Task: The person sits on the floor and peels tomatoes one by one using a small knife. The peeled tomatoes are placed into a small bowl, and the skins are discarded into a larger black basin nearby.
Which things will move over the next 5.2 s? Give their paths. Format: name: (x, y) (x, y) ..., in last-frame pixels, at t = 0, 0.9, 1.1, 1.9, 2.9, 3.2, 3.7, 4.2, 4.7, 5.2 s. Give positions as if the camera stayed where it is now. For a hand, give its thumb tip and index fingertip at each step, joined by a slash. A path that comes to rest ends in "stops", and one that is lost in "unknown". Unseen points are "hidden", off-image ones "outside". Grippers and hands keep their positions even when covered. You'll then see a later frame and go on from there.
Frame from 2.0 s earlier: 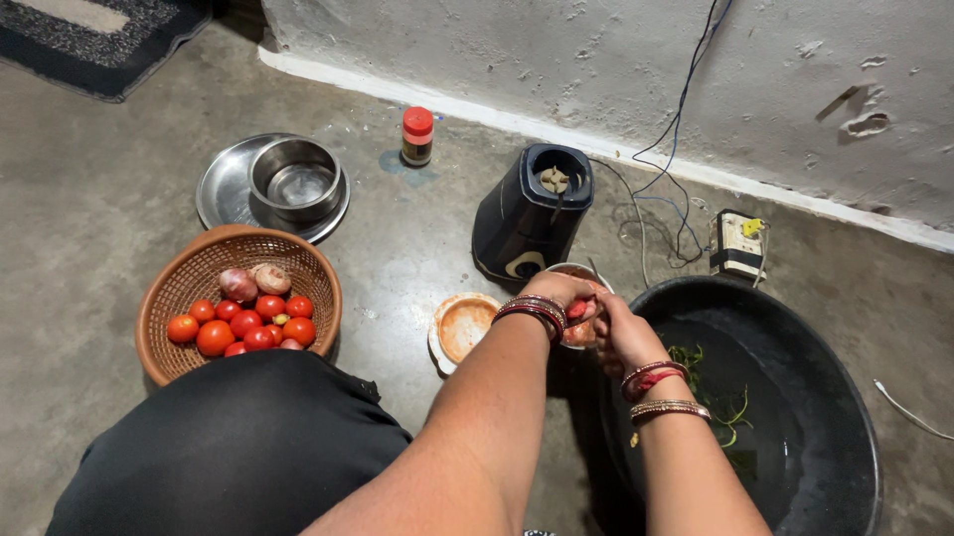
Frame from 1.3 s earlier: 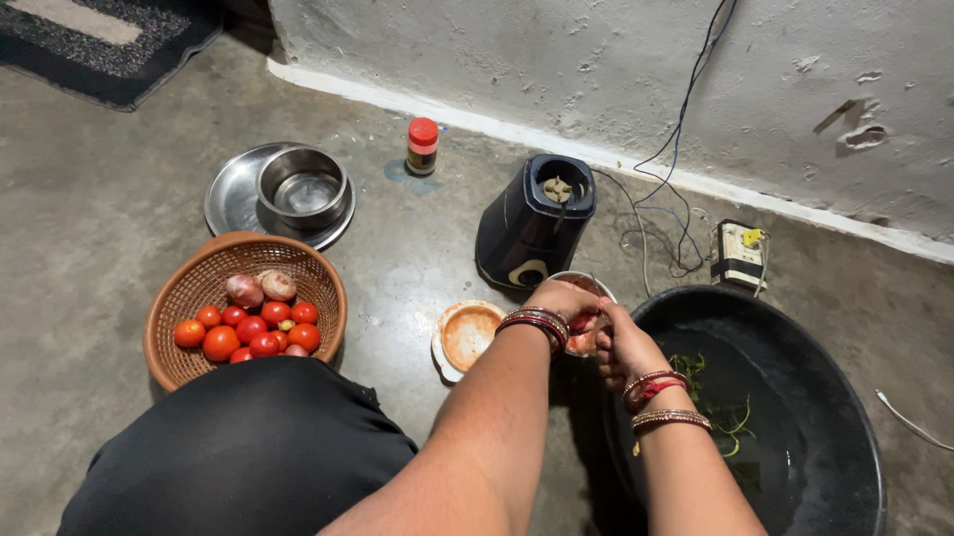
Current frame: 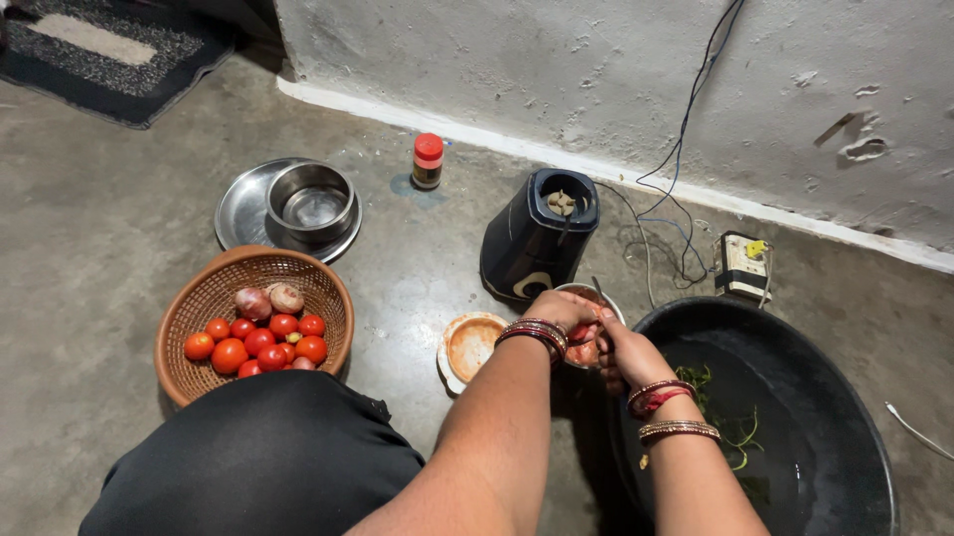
small knife with blue handle: (601, 295) (605, 295) (609, 294) hidden (627, 286) (630, 289) (631, 293) (617, 295) stops
red tomato: (581, 331) (597, 329) (601, 325) (614, 309) hidden hidden (610, 301) stops
left hand: (597, 316)/(599, 315) (613, 305)/(611, 311) (614, 307)/(616, 308) (617, 308)/(615, 318) (611, 299)/(604, 293) (624, 304)/(632, 314) (611, 298)/(615, 291) (605, 310)/(614, 301) (605, 316)/(602, 310) (604, 307)/(612, 308)
right hand: (605, 311)/(611, 348) (614, 304)/(608, 342) (612, 309)/(611, 341) (619, 311)/(630, 347) (626, 300)/(638, 326) (635, 303)/(619, 329) (620, 312)/(620, 331) (610, 307)/(613, 333) (609, 318)/(616, 352) (609, 311)/(606, 345)

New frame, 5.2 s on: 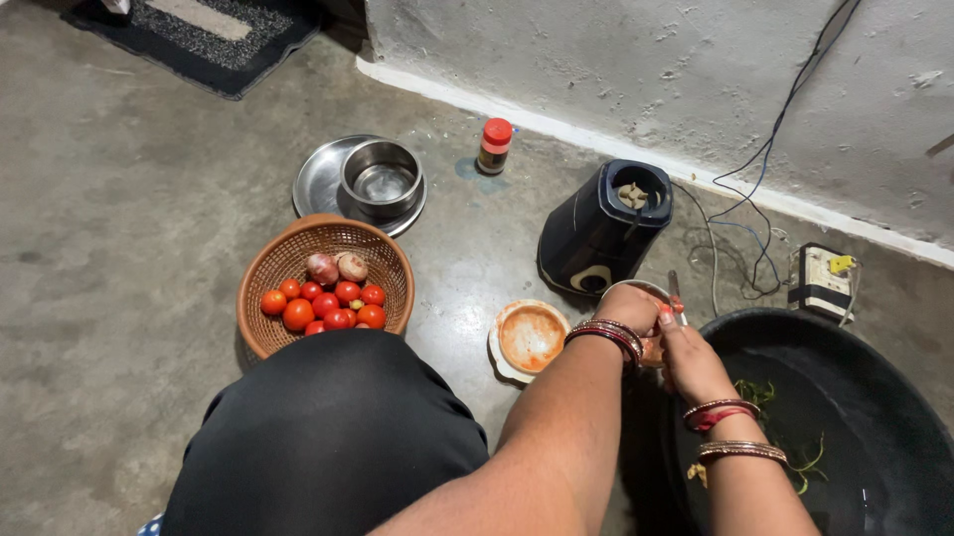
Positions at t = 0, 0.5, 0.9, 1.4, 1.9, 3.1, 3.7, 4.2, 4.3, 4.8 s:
small knife with blue handle: (675, 298) (666, 300) (679, 300) (695, 298) (700, 309) (670, 301) (644, 311) (679, 305) (673, 304) (661, 307)
left hand: (661, 308)/(670, 310) (665, 307)/(666, 308) (660, 305)/(668, 318) (665, 306)/(674, 313) (654, 315)/(659, 313) (647, 306)/(652, 301) (644, 326)/(641, 321) (663, 305)/(672, 308) (660, 308)/(671, 313) (659, 313)/(661, 316)
right hand: (668, 313)/(660, 348) (667, 311)/(666, 347) (679, 314)/(673, 345) (667, 311)/(666, 315) (672, 319)/(671, 334) (668, 313)/(663, 348) (645, 322)/(642, 352) (668, 313)/(648, 342) (662, 313)/(643, 342) (661, 315)/(667, 352)

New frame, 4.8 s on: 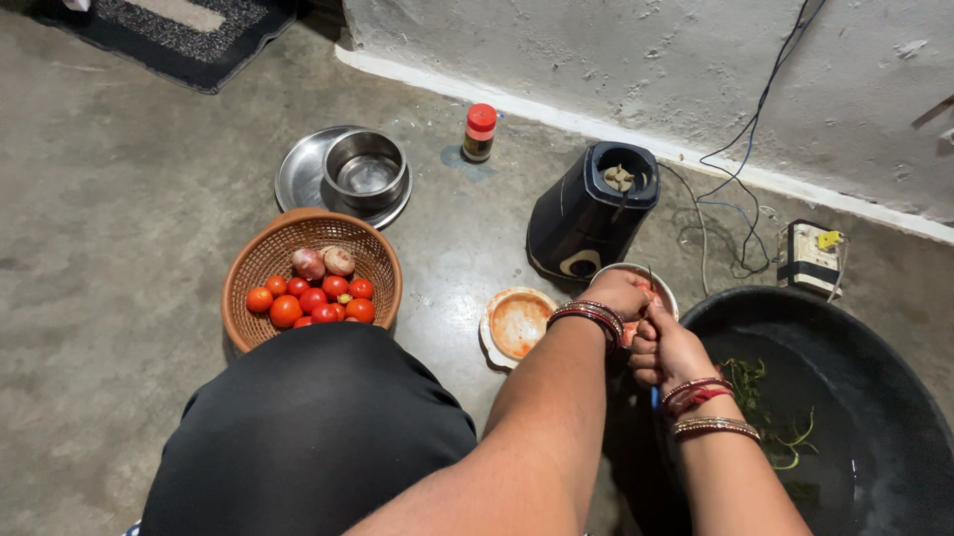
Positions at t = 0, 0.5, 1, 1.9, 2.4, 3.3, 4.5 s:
right hand: (653, 298)/(659, 335) (657, 296)/(634, 328) (647, 292)/(641, 316) (657, 291)/(661, 307) (647, 294)/(644, 317) (645, 299)/(652, 328) (655, 293)/(638, 329)

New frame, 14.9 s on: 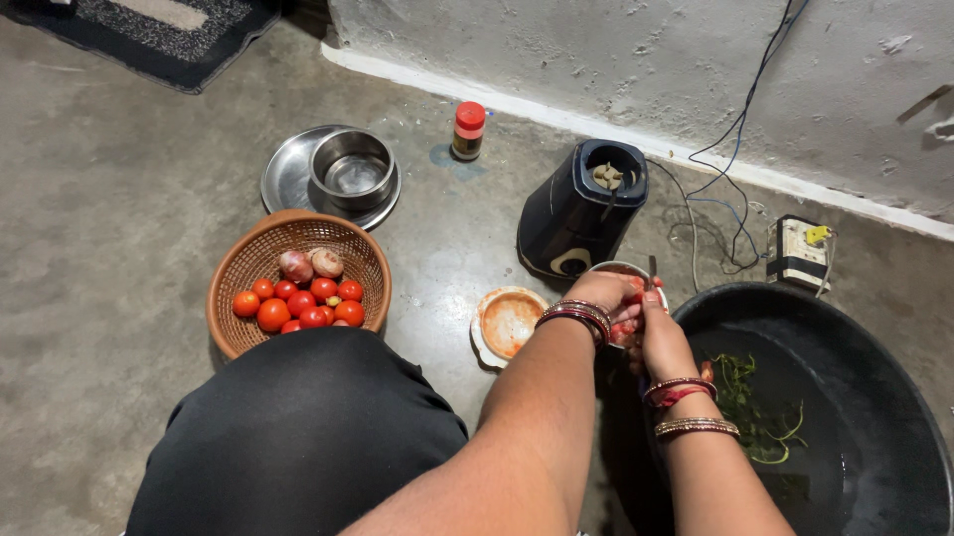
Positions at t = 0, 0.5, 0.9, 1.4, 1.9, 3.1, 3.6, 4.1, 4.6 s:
left hand: (641, 283)/(650, 285) (635, 285)/(639, 284) (627, 292)/(634, 288) (626, 283)/(633, 274) (638, 288)/(648, 287) (637, 288)/(644, 284) (635, 292)/(641, 290) (625, 284)/(638, 281) (634, 288)/(642, 289)
right hand: (653, 293)/(631, 319) (641, 292)/(616, 317) (634, 296)/(624, 319) (642, 293)/(615, 317) stops

